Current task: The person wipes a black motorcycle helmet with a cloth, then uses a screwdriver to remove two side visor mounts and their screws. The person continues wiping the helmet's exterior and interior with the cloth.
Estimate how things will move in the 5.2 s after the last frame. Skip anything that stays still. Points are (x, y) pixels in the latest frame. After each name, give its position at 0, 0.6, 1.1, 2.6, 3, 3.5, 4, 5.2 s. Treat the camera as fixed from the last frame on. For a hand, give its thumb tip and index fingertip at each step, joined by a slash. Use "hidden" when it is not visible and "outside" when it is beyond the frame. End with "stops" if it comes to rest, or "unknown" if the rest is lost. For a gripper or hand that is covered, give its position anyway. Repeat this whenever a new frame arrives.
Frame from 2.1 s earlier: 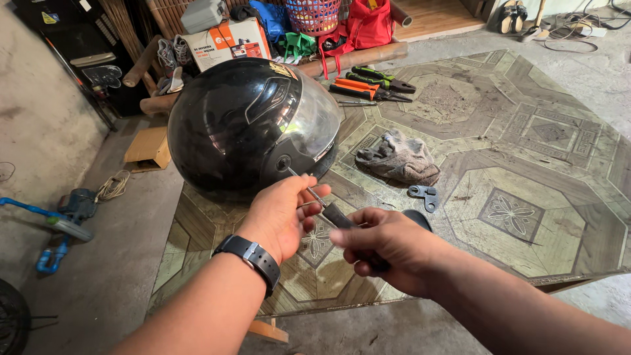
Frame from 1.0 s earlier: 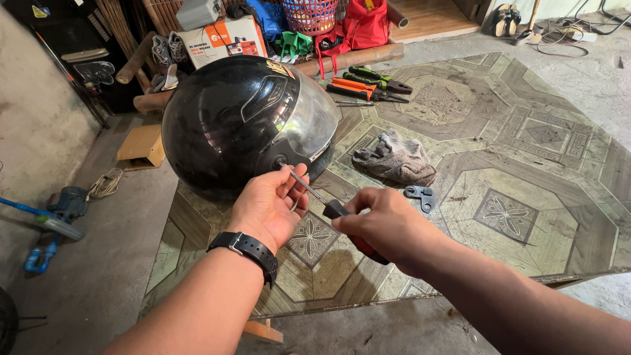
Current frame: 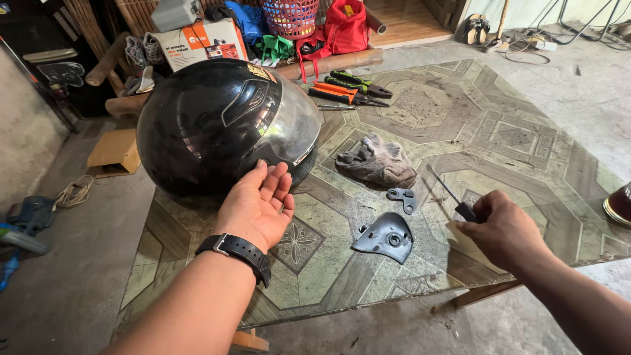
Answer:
black and red screwdriver: (463, 210) (456, 214) (445, 221) stops
left hand: (262, 164)/(266, 166) (264, 169)/(279, 174) (262, 161)/(271, 168) (255, 164)/(265, 169) (257, 162)/(268, 167) (257, 166)/(266, 171) (258, 165)/(269, 167) (247, 185)/(230, 171)
right hand: (456, 226)/(480, 215) (298, 164)/(292, 171) (288, 165)/(283, 168) (286, 165)/(277, 168) (286, 161)/(281, 165) (291, 161)/(283, 167) (290, 159)/(280, 164) (286, 158)/(284, 161)

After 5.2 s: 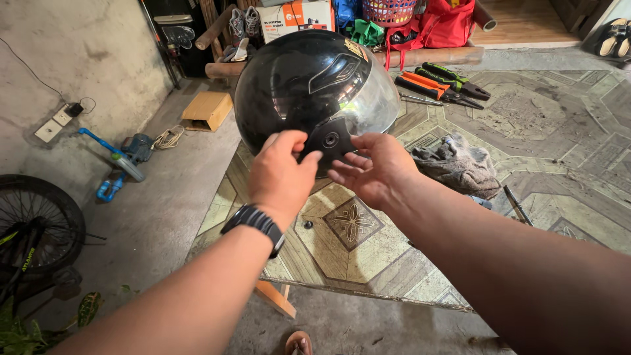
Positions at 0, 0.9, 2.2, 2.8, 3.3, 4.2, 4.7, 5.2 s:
clear helmet visor: (373, 106) (373, 106) (372, 107) (372, 107) (372, 107) (373, 107) (372, 105) (387, 98)
black visor mount cover: (331, 140) (336, 141) (332, 174) (337, 229) stops
left hand: (316, 156)/(302, 140) (327, 148)/(321, 132) (318, 192)/(316, 190) (328, 250)/(331, 259) (328, 244)/(330, 243) (330, 150)/(321, 141) (325, 170)/(320, 172) (321, 157)/(326, 159)
right hand: (356, 139)/(352, 142) (347, 118)/(348, 139) (360, 111)/(355, 135) (354, 112)/(358, 144) (353, 111)/(360, 144) (365, 106)/(361, 146) (375, 113)/(362, 148) (389, 114)/(379, 120)

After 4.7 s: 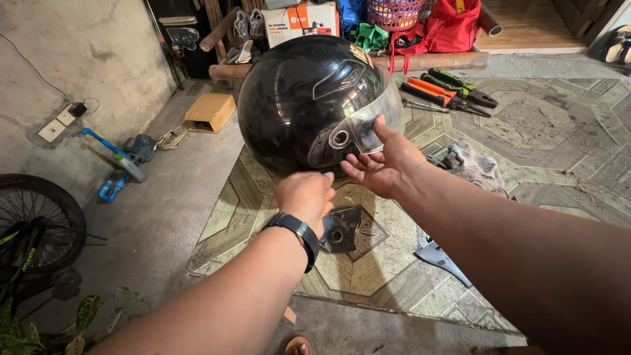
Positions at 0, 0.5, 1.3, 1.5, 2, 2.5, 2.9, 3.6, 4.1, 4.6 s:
clear helmet visor: (379, 110) (393, 103) (401, 110) (423, 98) (465, 83) outside outside (630, 213) outside outside
gray cloth: (473, 168) (473, 168) (473, 168) (473, 168) (473, 168) (473, 168) (473, 168) (473, 168) (473, 168) (453, 189)
left hand: (330, 174)/(325, 176) (327, 161)/(332, 163) (339, 161)/(340, 166) (325, 171)/(325, 174) (308, 170)/(304, 178) (331, 177)/(331, 182) (360, 184)/(361, 188) (351, 199)/(352, 204) (379, 227)/(373, 230) (333, 249)/(331, 255)
right hand: (382, 118)/(368, 152) (395, 119)/(386, 124) (413, 131)/(397, 135) (433, 121)/(423, 117) (523, 111)/(515, 101) outside outside outside (558, 191)/(563, 183) (453, 169)/(476, 167)

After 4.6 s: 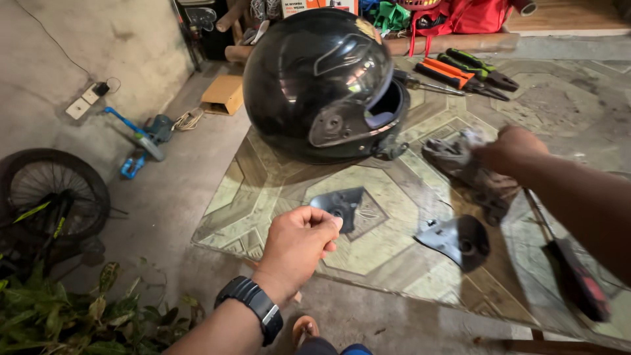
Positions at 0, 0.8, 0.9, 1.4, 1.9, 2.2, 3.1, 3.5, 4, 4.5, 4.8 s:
black motorcycle helmet: (321, 85) (321, 85) (321, 85) (321, 85) (308, 79) (321, 80) (317, 78) (314, 76) (316, 75) (312, 80) (309, 82)
gray cloth: (471, 170) (491, 47) (483, 84) (455, 156) (346, 127) (298, 156) (293, 157) (301, 147) (291, 157) (292, 157) (287, 169)
left hand: (341, 222)/(339, 229) (447, 79)/(447, 78) (457, 74)/(464, 84) (327, 65)/(324, 60) (299, 36)/(277, 10) (307, 37)/(284, 10) (304, 34)/(282, 10) (305, 35)/(281, 12) (302, 34)/(279, 10) stops
right hand: (473, 150)/(499, 149) outside (572, 18)/(561, 26) (449, 97)/(446, 97) (351, 87)/(372, 71) (305, 127)/(326, 110) (302, 135)/(321, 119) (301, 120)/(326, 99) (293, 131)/(316, 111) (296, 129)/(318, 111) (289, 139)/(317, 121)

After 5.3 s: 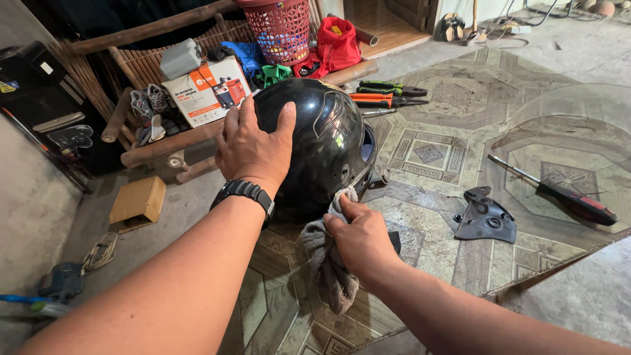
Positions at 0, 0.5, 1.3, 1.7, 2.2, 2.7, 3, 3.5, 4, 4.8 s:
gray cloth: (330, 254) (359, 228) (351, 219) (349, 229) (352, 218) (354, 209) (352, 214) (357, 208) (362, 191) (341, 206)
right hand: (327, 216)/(342, 195) (359, 181)/(364, 167) (349, 185)/(356, 165) (346, 191)/(355, 172) (350, 174)/(353, 159) (346, 174)/(352, 163) (348, 176)/(352, 167) (348, 169)/(346, 160) (354, 146)/(354, 133) (340, 183)/(340, 149)

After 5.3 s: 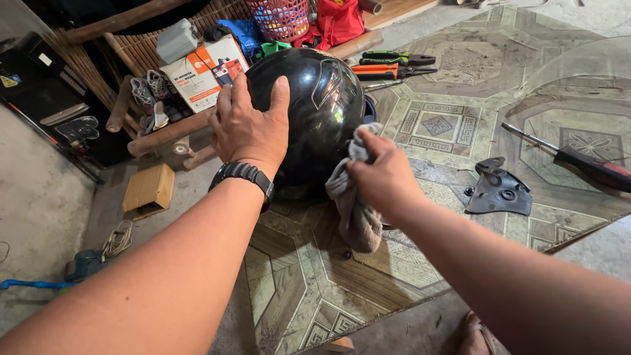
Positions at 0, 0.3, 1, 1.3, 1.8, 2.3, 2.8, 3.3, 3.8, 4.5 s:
gray cloth: (356, 195) (364, 198) (336, 175) (320, 186) (369, 137) (354, 172) (364, 97) (258, 160) (356, 83) (431, 91)
left hand: (286, 85)/(241, 75) (287, 86)/(243, 75) (260, 87)/(248, 77) (260, 87)/(244, 75) (300, 97)/(296, 104) (318, 63)/(332, 70) (260, 102)/(244, 102) (200, 109)/(229, 106) (239, 95)/(242, 105) (407, 85)/(396, 97)
right hand: (351, 164)/(361, 129) (358, 160)/(364, 134) (331, 151)/(318, 119) (317, 142)/(299, 120) (347, 50)/(341, 29) (388, 91)/(362, 108) (345, 60)/(342, 59) (272, 153)/(245, 141) (347, 23)/(338, 28) (450, 29)/(426, 45)

